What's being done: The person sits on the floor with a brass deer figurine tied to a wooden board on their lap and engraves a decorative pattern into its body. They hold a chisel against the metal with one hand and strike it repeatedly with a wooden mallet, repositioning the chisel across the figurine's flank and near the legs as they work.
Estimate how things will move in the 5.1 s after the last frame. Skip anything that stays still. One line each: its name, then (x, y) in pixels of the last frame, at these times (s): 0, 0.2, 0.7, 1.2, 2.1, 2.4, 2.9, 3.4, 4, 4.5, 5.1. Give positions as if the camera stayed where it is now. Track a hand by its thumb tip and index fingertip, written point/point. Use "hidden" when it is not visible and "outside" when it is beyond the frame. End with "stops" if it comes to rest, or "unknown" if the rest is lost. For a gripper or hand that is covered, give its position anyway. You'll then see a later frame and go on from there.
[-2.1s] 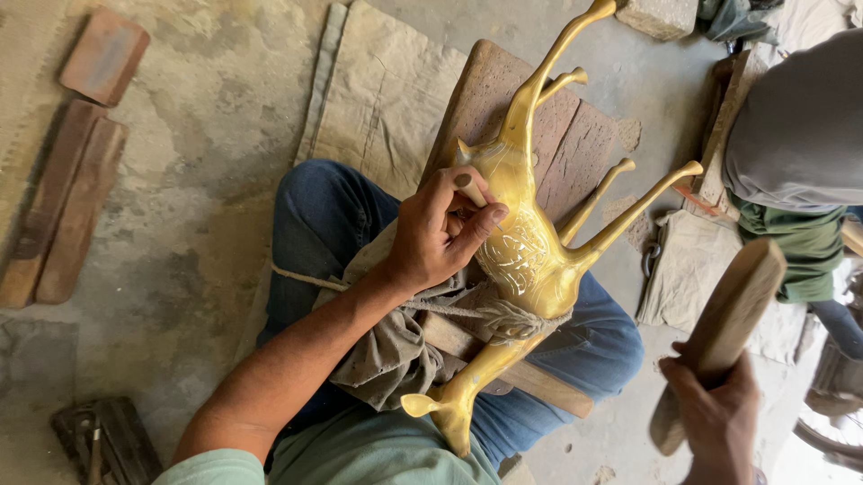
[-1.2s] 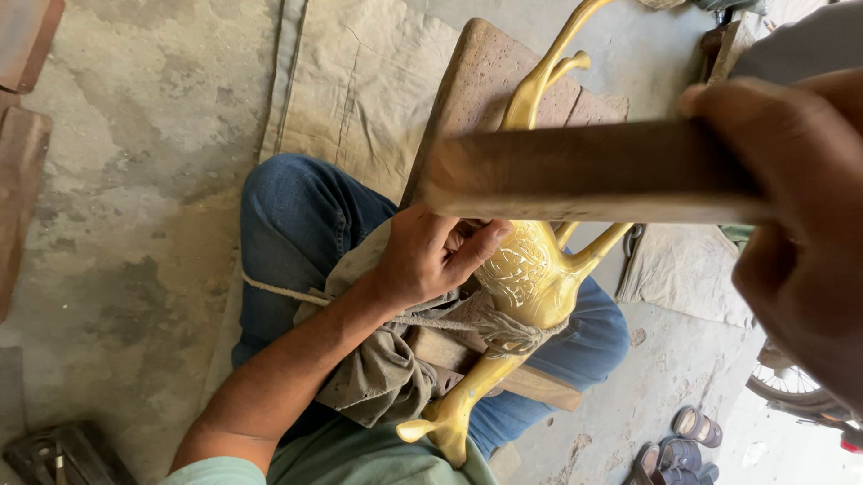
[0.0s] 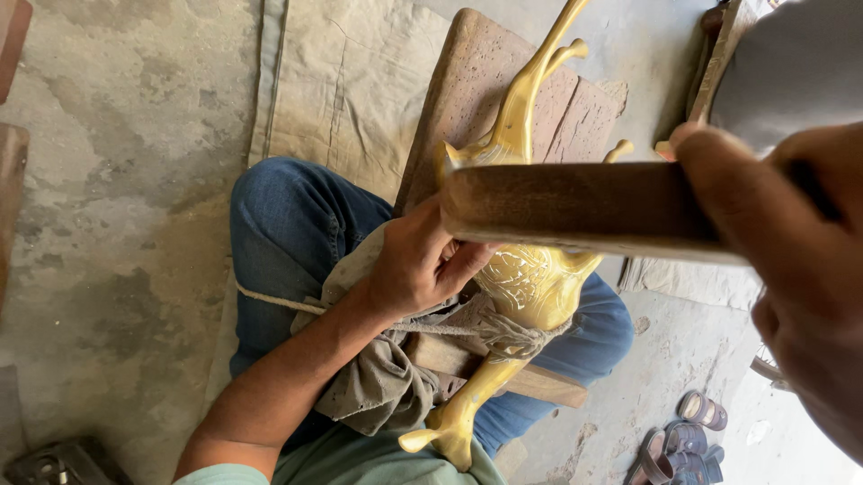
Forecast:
wooden mallet stick: (620, 209) (601, 194) (616, 223) (615, 246) (625, 273) (567, 311) (603, 283) (665, 206) (646, 204) (614, 231) (803, 178)
small metal chisel: hidden (470, 229) hidden hidden hidden hidden (381, 214) (413, 221) (489, 241) (488, 248) (489, 241)
left hand: (491, 245)/(487, 208) (494, 242)/(480, 215) (487, 249)/(484, 216) (477, 256)/(472, 228) (479, 254)/(477, 225) (479, 256)/(479, 234) (412, 220)/(411, 203) (440, 230)/(409, 195) (507, 259)/(505, 233) (507, 259)/(498, 244) (509, 261)/(503, 231)
right hand: (739, 203)/(713, 118) (730, 216)/(701, 125) (747, 260)/(692, 149) (741, 266)/(694, 169) (708, 286)/(690, 201) (707, 305)/(688, 202) (734, 315)/(726, 236) (725, 268)/(786, 221) (702, 263)/(753, 208) (697, 253)/(713, 200) (703, 240)/(724, 203)

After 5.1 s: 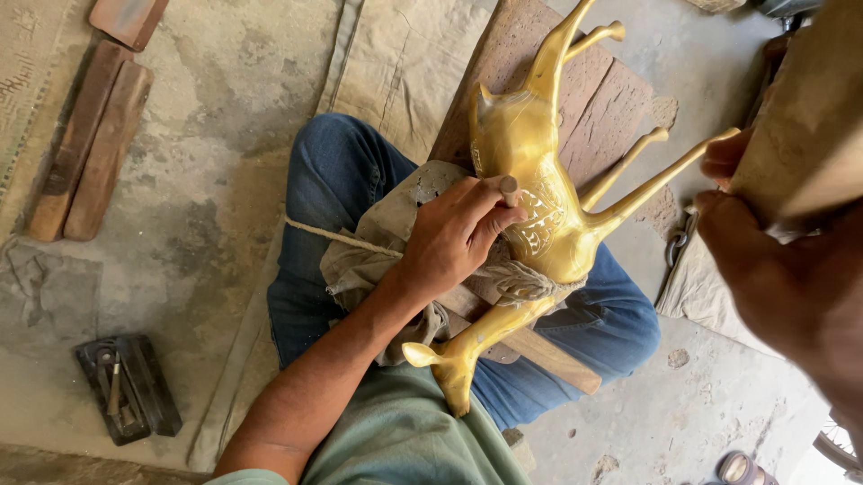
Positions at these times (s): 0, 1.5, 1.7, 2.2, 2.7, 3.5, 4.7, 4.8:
wooden mallet stick: (809, 121) (748, 116) (819, 118) (664, 189) (663, 188) (685, 163) (783, 129) (636, 180)
left hand: (525, 213)/(522, 181) (525, 212)/(521, 187) (526, 210)/(523, 184) (526, 212)/(525, 184) (523, 209)/(521, 181) (521, 204)/(516, 180) (511, 200)/(510, 178) (512, 203)/(514, 188)
right hand: (713, 193)/(730, 147) (720, 185)/(718, 152) (763, 198)/(738, 152) (784, 197)/(768, 145) (772, 214)/(740, 169) (745, 212)/(761, 152) (732, 209)/(699, 143) (728, 207)/(702, 134)

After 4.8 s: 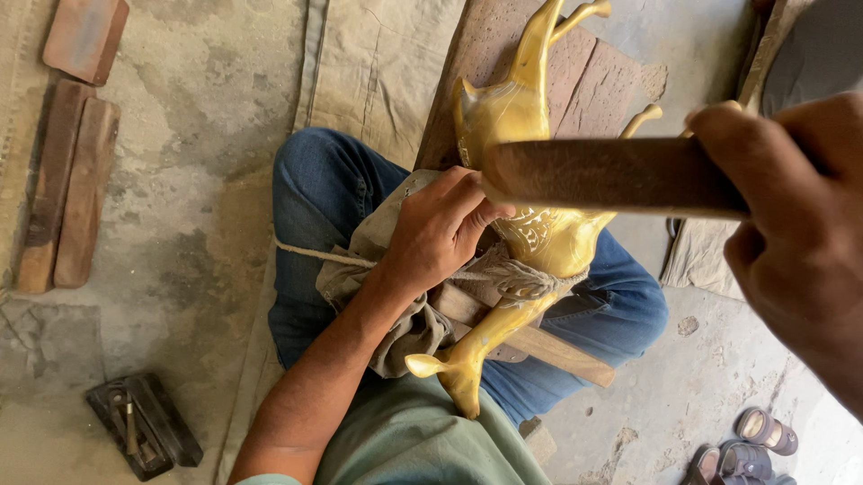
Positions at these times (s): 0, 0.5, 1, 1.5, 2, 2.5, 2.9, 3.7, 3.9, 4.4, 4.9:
wooden mallet stick: (634, 175) (633, 194) (629, 208) (680, 198) (637, 199) (814, 152) (695, 181) (656, 201) (661, 190) (671, 210) (621, 96)
small metal chisel: hidden hidden hidden (505, 188) (508, 185) (510, 182) (509, 183) (502, 172) (503, 171) (503, 187) (481, 162)
left hand: (507, 205)/(508, 191) (499, 201)/(502, 172) (509, 200)/(505, 178) (515, 201)/(508, 179) (517, 201)/(517, 176) (519, 201)/(510, 174) (518, 201)/(512, 173) (517, 195)/(515, 163) (519, 195)/(512, 162) (514, 192)/(522, 169) (501, 171)/(490, 160)
right hand: (733, 196)/(700, 124) (726, 212)/(718, 152) (732, 242)/(724, 162) (739, 233)/(720, 153) (759, 233)/(724, 163) (743, 196)/(747, 151) (758, 198)/(736, 126) (762, 235)/(750, 168) (749, 238)/(746, 170) (783, 254)/(762, 181) (719, 169)/(699, 98)

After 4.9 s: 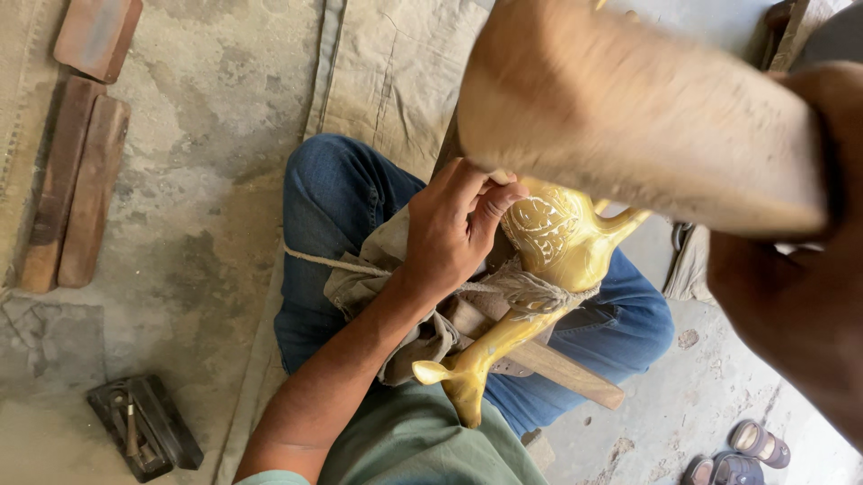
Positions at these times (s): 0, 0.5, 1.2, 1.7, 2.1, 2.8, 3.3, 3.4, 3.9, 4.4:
wooden mallet stick: (647, 121) (776, 221) (642, 335) (638, 337) (655, 352) (566, 209) (651, 279) (688, 288) (738, 301) (772, 159)
small metal chisel: (499, 178) (439, 183) (364, 296) (395, 311) (296, 334) (276, 346) (341, 261) (327, 234) (511, 170) (543, 166)
brass deer figurine: (550, 222) (550, 222) (550, 222) (547, 226) (470, 236) (467, 260) (550, 242) stops
left hand: (518, 188)/(507, 175) (463, 195)/(458, 190) (384, 315)/(376, 296) (396, 333)/(391, 310) (301, 353)/(291, 324) (281, 367)/(267, 337) (338, 282)/(329, 250) (347, 263)/(324, 245) (533, 196)/(523, 151) (559, 191)/(552, 165)
right hand: (744, 200)/(729, 129) (749, 268)/(793, 258) (611, 324)/(612, 329) (610, 325)/(615, 326) (620, 341)/(624, 340) (562, 263)/(576, 208) (611, 314)/(637, 297) (635, 317)/(661, 302) (670, 334)/(710, 318) (772, 233)/(828, 162)

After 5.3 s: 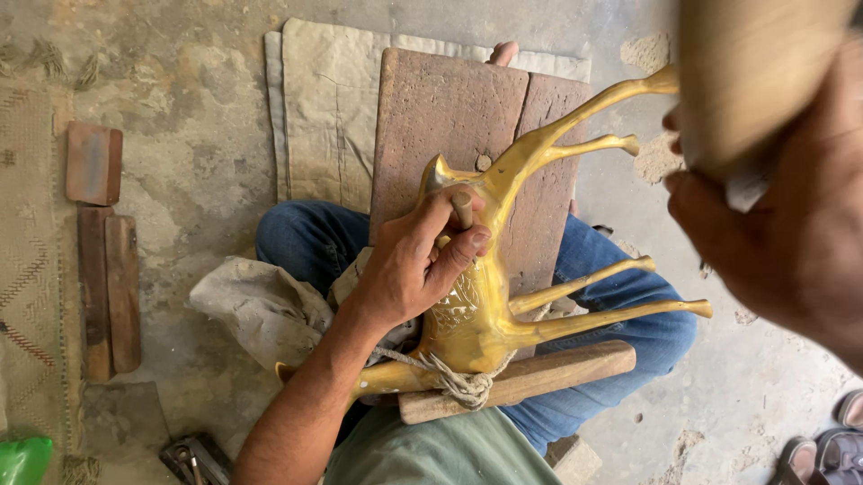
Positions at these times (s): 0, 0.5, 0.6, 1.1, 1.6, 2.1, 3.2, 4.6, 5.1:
wooden mallet stick: (755, 81) (658, 89) (623, 151) (695, 75) (609, 153) (627, 217) (612, 177) (628, 205) (700, 233)
small metal chisel: (464, 212) (463, 209) (463, 209) (461, 208) (458, 207) (453, 226) (461, 223) (447, 237) (389, 261)
left hand: (483, 236)/(476, 212) (481, 235)/(478, 210) (482, 234)/(476, 211) (481, 233)/(475, 210) (478, 231)/(475, 205) (477, 247)/(464, 214) (478, 246)/(468, 231) (466, 248)/(464, 235) (396, 260)/(391, 237)
right hand: (704, 175)/(714, 73) (702, 172)/(727, 63) (699, 178)/(691, 96) (716, 179)/(700, 75) (712, 197)/(680, 125) (741, 249)/(693, 157) (705, 188)/(670, 108) (754, 210)/(689, 139) (825, 277)/(794, 184)

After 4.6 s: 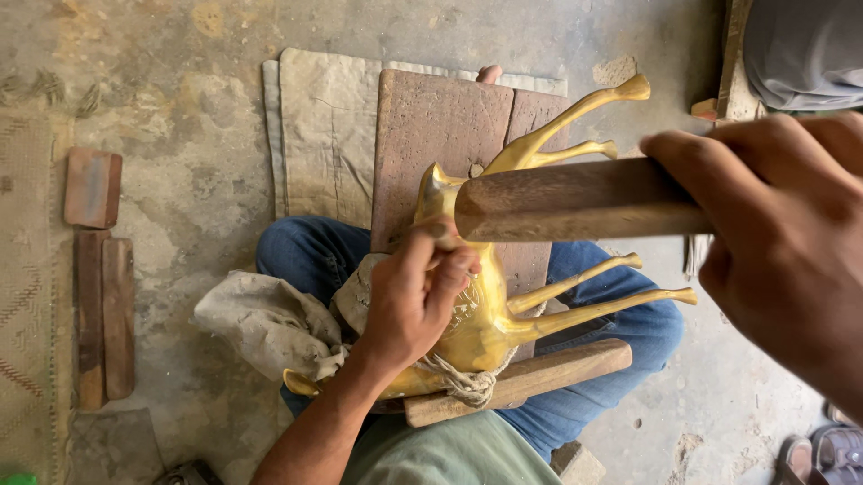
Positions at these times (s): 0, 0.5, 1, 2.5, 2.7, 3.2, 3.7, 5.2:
wooden mallet stick: (614, 199) (679, 223) (671, 242) (603, 220) (608, 223) (608, 221) (602, 196) (585, 195)
small metal chisel: (446, 241) (392, 267) (448, 263) (454, 268) (451, 270) (448, 270) (453, 265) (446, 246)
left hand: (465, 251)/(462, 239) (399, 265)/(392, 245) (469, 281)/(461, 247) (480, 278)/(465, 263) (478, 277)/(465, 260) (478, 278)/(465, 259) (477, 281)/(466, 261) (467, 264)/(458, 249)
right hand: (724, 198)/(662, 137) (792, 255)/(755, 171) (787, 283)/(765, 197) (676, 207)/(641, 153) (673, 211)/(660, 162) (663, 212)/(650, 165) (667, 210)/(649, 174) (647, 267)/(685, 227)

